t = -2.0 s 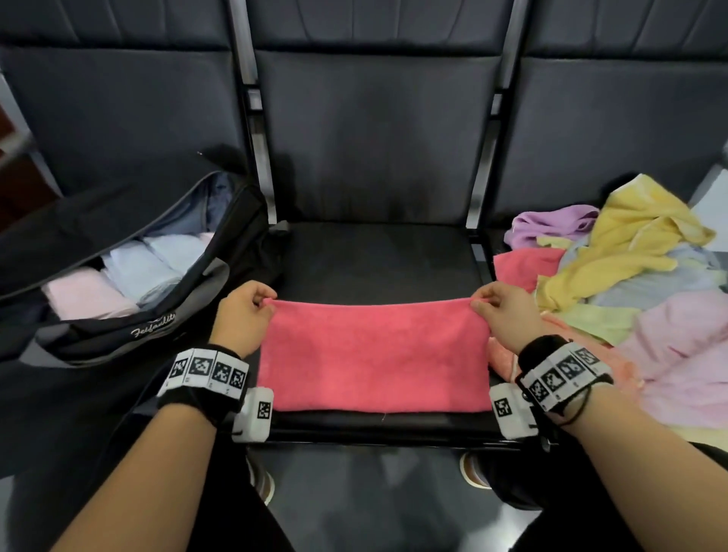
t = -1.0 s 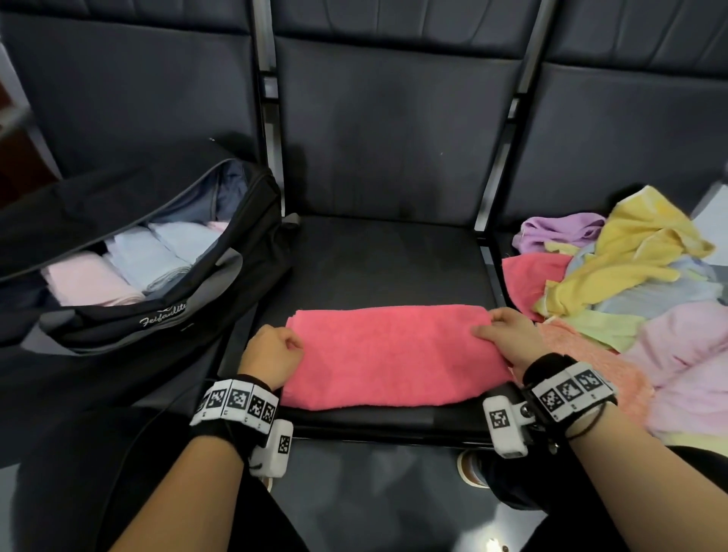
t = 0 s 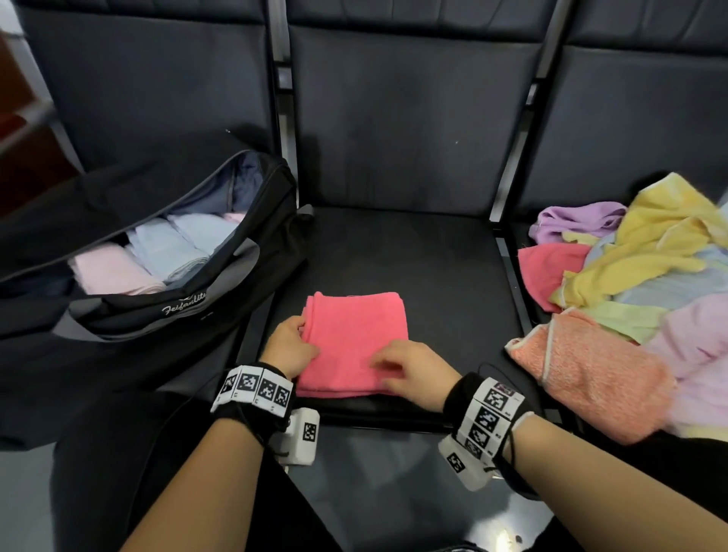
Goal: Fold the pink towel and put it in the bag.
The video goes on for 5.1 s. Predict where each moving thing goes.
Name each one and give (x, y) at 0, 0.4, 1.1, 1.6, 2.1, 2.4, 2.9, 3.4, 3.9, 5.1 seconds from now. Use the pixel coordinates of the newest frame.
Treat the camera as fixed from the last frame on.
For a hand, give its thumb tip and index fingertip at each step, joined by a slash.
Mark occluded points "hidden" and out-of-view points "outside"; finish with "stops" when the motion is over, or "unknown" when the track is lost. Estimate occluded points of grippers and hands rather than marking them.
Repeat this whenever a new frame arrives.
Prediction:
bright pink towel: (353, 341) (353, 333) (359, 331) (384, 341) (384, 347) (384, 349) (397, 344) (370, 313) (196, 273) (49, 296)
black duffel bag: (154, 282) (154, 282) (154, 282) (154, 282) (154, 282) (154, 282) (154, 282) (154, 282) (154, 282) (180, 281)
left hand: (311, 353)/(312, 327) (362, 382)/(362, 359) (342, 361)/(349, 360) (341, 347)/(336, 343) (345, 330)/(341, 328) (342, 331)/(339, 326) (387, 355)/(383, 296) (375, 306)/(374, 281) (177, 267)/(169, 242) outside
right hand: (383, 383)/(369, 367) (400, 394)/(376, 379) (399, 387)/(383, 361) (428, 346)/(424, 338) (421, 331)/(424, 311) (414, 336)/(420, 329) (413, 328)/(417, 315) (383, 293)/(389, 243) (197, 268)/(196, 237) (72, 315)/(72, 310)

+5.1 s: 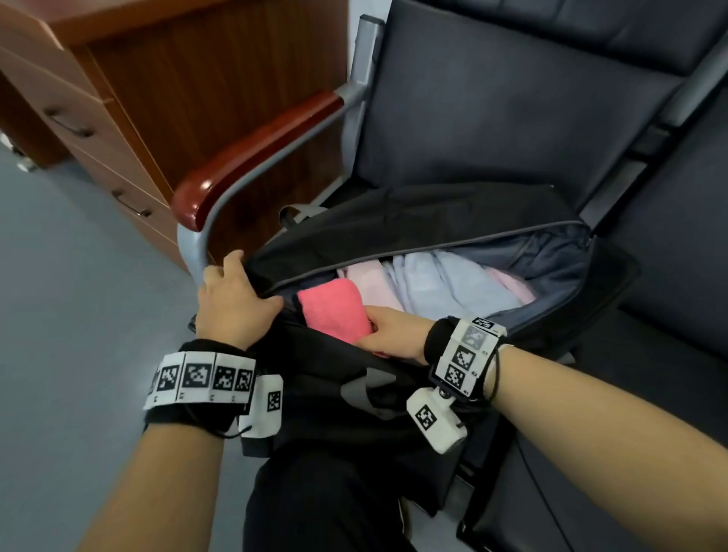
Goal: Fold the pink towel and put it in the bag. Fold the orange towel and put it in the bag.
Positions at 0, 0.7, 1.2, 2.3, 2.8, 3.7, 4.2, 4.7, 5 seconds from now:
bright pink towel: (336, 311) (318, 290) (331, 299) hidden hidden hidden hidden outside outside
black duffel bag: (409, 313) (400, 303) (422, 305) outside stops
left hand: (278, 297)/(245, 256) (235, 224)/(216, 223) (263, 241)/(242, 225) outside outside outside outside outside outside
right hand: (352, 343)/(345, 329) (347, 318)/(348, 316) (368, 317)/(348, 315) outside outside unknown

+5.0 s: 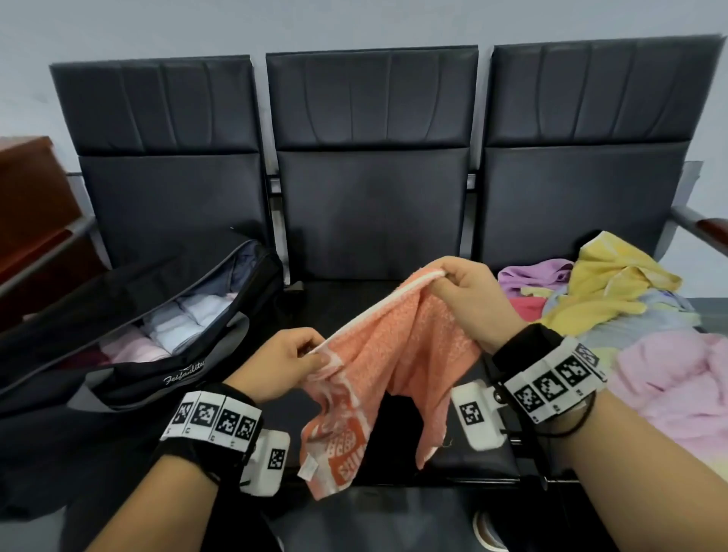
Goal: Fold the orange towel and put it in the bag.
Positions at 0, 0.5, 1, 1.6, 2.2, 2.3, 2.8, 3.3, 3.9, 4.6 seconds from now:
orange patterned towel: (387, 364) (390, 352) (361, 362) (377, 381) (378, 396) (378, 396) (342, 388) (323, 345) (349, 338) (369, 334)
left hand: (328, 358)/(324, 360) (285, 317)/(294, 327) (306, 315)/(320, 318) (346, 332)/(359, 329) (362, 349)/(364, 336) (355, 341)/(365, 338) (286, 314)/(303, 310) (216, 273)/(233, 272) (178, 265)/(191, 261) (235, 264)/(248, 261)
right hand: (429, 281)/(415, 281) (460, 254)/(459, 245) (431, 343)/(402, 324) (367, 328)/(371, 337) (366, 319)/(368, 333) (365, 320)/(369, 333) (399, 406)/(426, 390) (439, 309)/(441, 313) (485, 250)/(483, 248) (477, 233)/(476, 237)

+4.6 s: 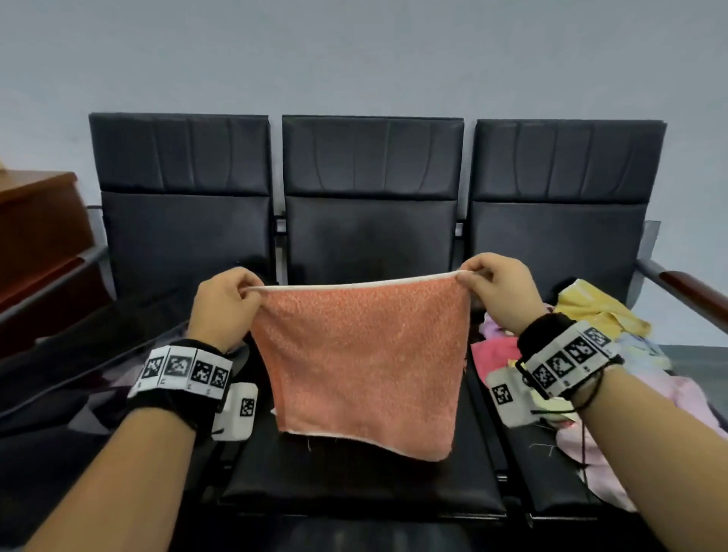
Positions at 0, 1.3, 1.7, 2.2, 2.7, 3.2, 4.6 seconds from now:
orange patterned towel: (366, 362) (366, 437) (365, 424) (367, 432) (393, 438) (366, 432) (340, 425)
left hand: (250, 294)/(261, 292) (270, 406)/(282, 402) (282, 387)/(291, 384) (285, 428)/(288, 419) (314, 453)/(312, 431) (316, 420)/(323, 416) (344, 478)/(336, 450)
right hand: (462, 276)/(461, 279) (451, 393)/(450, 396) (440, 376)/(438, 377) (438, 418)/(444, 424) (462, 428)/(468, 437) (402, 396)/(394, 386) (366, 465)/(349, 463)

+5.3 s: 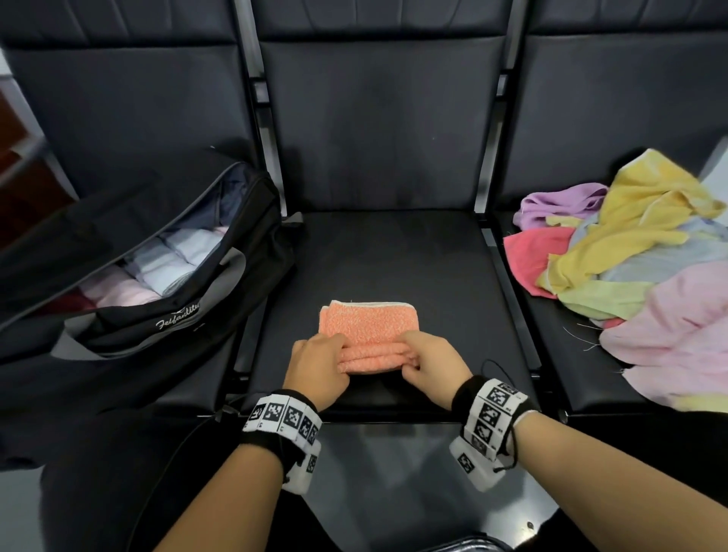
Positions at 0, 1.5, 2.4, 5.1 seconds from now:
orange patterned towel: (370, 337) (396, 365) (350, 315) hidden
left hand: (340, 372)/(354, 350) (357, 353)/(353, 349) (358, 311)/(353, 287) unknown
right hand: (407, 367)/(393, 346) (422, 359)/(429, 350) (355, 326)/(355, 288) unknown

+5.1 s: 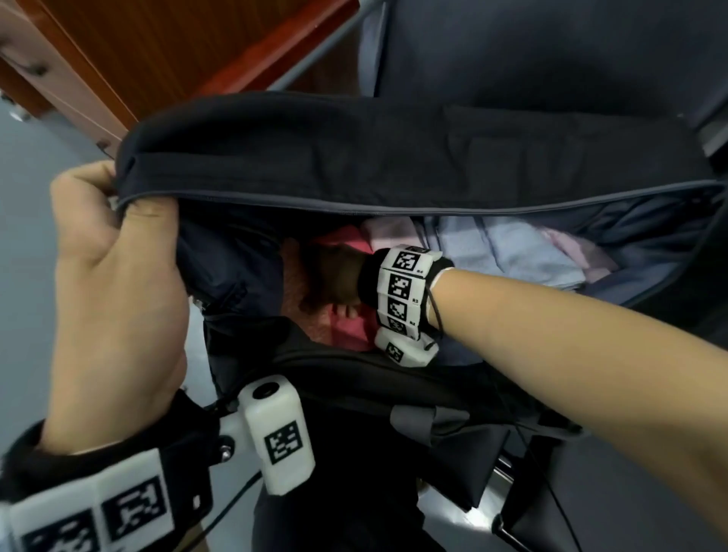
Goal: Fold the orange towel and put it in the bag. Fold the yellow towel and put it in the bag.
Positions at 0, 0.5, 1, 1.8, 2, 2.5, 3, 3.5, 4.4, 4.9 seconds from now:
black duffel bag: hidden (475, 307) (329, 188) stops

